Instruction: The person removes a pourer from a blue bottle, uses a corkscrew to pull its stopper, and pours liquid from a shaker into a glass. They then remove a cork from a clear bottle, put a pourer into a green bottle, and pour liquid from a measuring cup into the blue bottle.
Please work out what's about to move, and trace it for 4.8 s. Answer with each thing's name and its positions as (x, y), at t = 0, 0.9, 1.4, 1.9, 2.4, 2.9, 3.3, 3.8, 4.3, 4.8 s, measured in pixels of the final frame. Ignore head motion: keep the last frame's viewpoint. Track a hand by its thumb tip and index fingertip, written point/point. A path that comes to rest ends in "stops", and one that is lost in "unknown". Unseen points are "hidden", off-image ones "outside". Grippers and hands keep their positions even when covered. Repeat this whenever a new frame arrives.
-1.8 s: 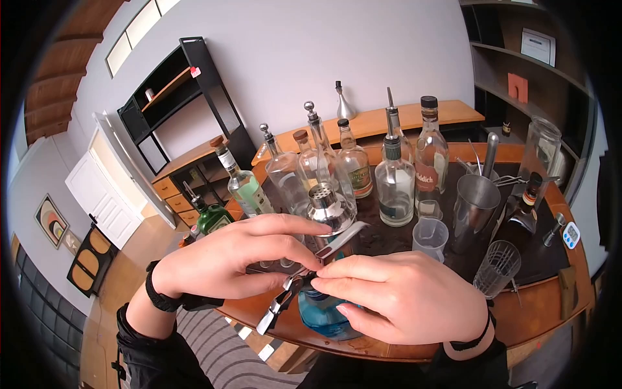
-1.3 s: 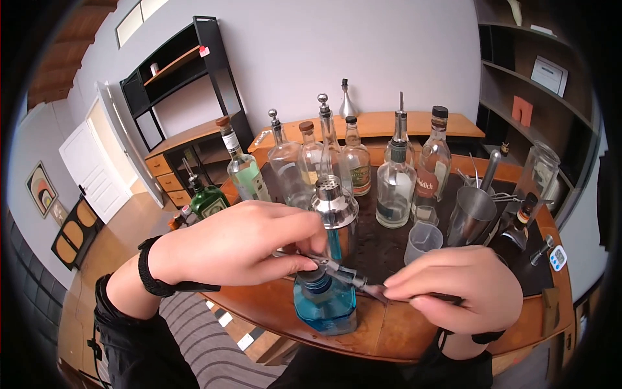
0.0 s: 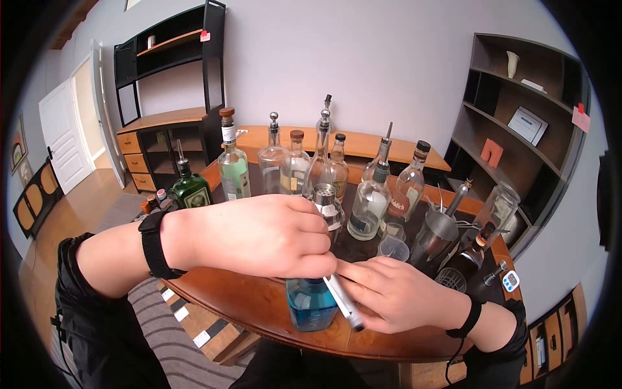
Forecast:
silver waiter's corkscrew: (335, 287) (334, 271) (339, 255) (344, 255) (334, 237) (314, 270) (342, 269) (285, 275) (313, 263) (332, 257)
left hand: (305, 263)/(312, 256) (319, 267)/(333, 256) (324, 260)/(331, 246) (325, 260)/(333, 245) (330, 247)/(337, 237) (305, 258)/(333, 251) (316, 264)/(327, 248) (320, 240)/(323, 241) (302, 248)/(321, 248) (312, 254)/(319, 243)
right hand: (362, 309)/(330, 276) (358, 310)/(338, 275) (352, 311)/(327, 266) (343, 316)/(327, 271) (340, 301)/(322, 269) (336, 305)/(324, 268) (337, 310)/(326, 270) (332, 309)/(319, 270) (334, 305)/(324, 266) (331, 315)/(320, 267)

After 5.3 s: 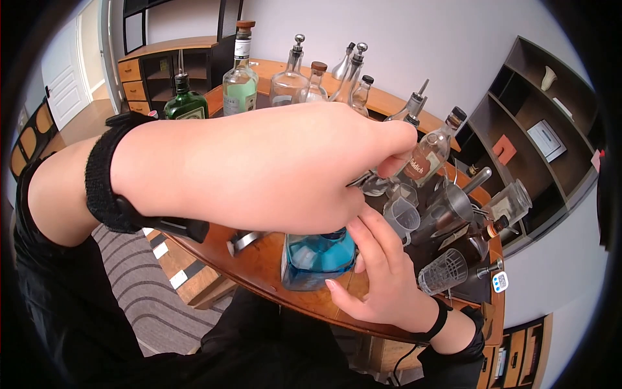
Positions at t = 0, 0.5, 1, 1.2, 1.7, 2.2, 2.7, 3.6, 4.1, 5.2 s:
silver waiter's corkscrew: (358, 183) (328, 216) (322, 218) (351, 206) (259, 220) (343, 223) (340, 197) (339, 212) (337, 189) (368, 201)
left hand: (352, 189)/(366, 172) (321, 180)/(354, 182) (371, 164)/(384, 154) (376, 119)/(398, 123) (379, 192)/(398, 163) (315, 197)/(353, 186) (348, 130)/(391, 139) (324, 198)/(359, 187) (356, 115)/(412, 131) (332, 177)/(355, 170)

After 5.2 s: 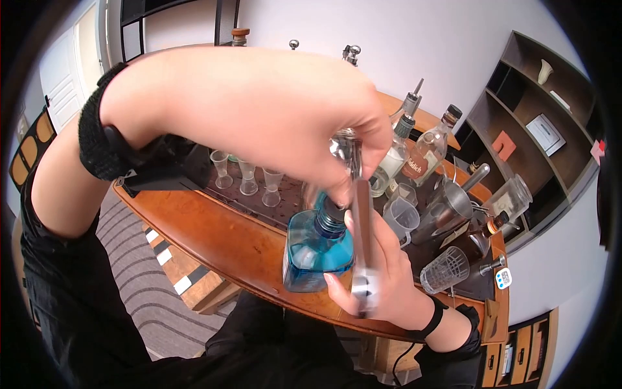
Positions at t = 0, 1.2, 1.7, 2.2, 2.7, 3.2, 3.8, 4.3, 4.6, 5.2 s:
silver waiter's corkscrew: (361, 199) (309, 176) (381, 185) (376, 48) (194, 137) (258, 306) (264, 323) (267, 328) (266, 331) (244, 303)
left hand: (324, 178)/(347, 171) (349, 143)/(381, 150) (333, 179)/(343, 164) (361, 59)/(341, 71) (193, 159)/(195, 149) (238, 298)/(256, 293) (260, 338)/(249, 310) (245, 348)/(246, 311) (255, 348)/(265, 312) (224, 301)/(231, 278)
right hand: (334, 276)/(347, 216) (331, 275)/(347, 216) (330, 276)/(343, 215) (332, 273)/(348, 216) (351, 276)/(367, 226) (286, 339)/(268, 300) (280, 342)/(301, 329) (282, 346)/(298, 335) (278, 349)/(295, 335) (265, 318)/(276, 304)

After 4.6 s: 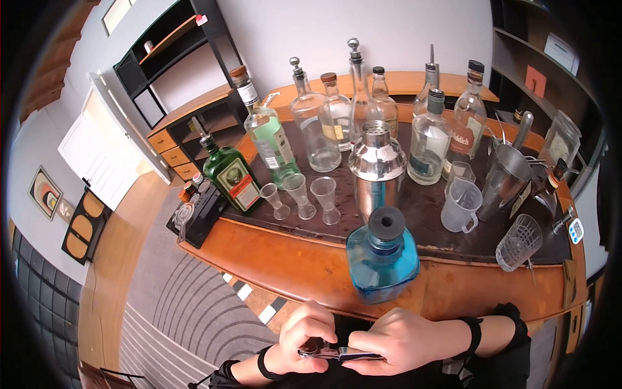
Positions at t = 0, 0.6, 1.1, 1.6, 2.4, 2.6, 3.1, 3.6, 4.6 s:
silver waiter's corkscrew: (335, 354) (300, 333) (299, 326) (222, 266) hidden hidden hidden (245, 228) (234, 228)
metal bottle pourer: (531, 265) (531, 265) (531, 265) (531, 265) (531, 265) (531, 265) (555, 251) (517, 237) (385, 202)
left hand: (323, 373)/(334, 336) (281, 339)/(291, 313) (218, 312)/(285, 336) (161, 251)/(195, 267) (218, 199)/(221, 212) (232, 205)/(232, 203) (247, 218)/(239, 220) (244, 234)/(240, 226) (365, 298)/(355, 252)
right hand: (348, 369)/(365, 354) (330, 344)/(341, 329) (304, 346)/(299, 322) (373, 358)/(350, 312) (562, 258)/(559, 254) (538, 261)/(538, 260) (554, 253)/(557, 259) (530, 235)/(515, 220) (374, 202)/(379, 202)

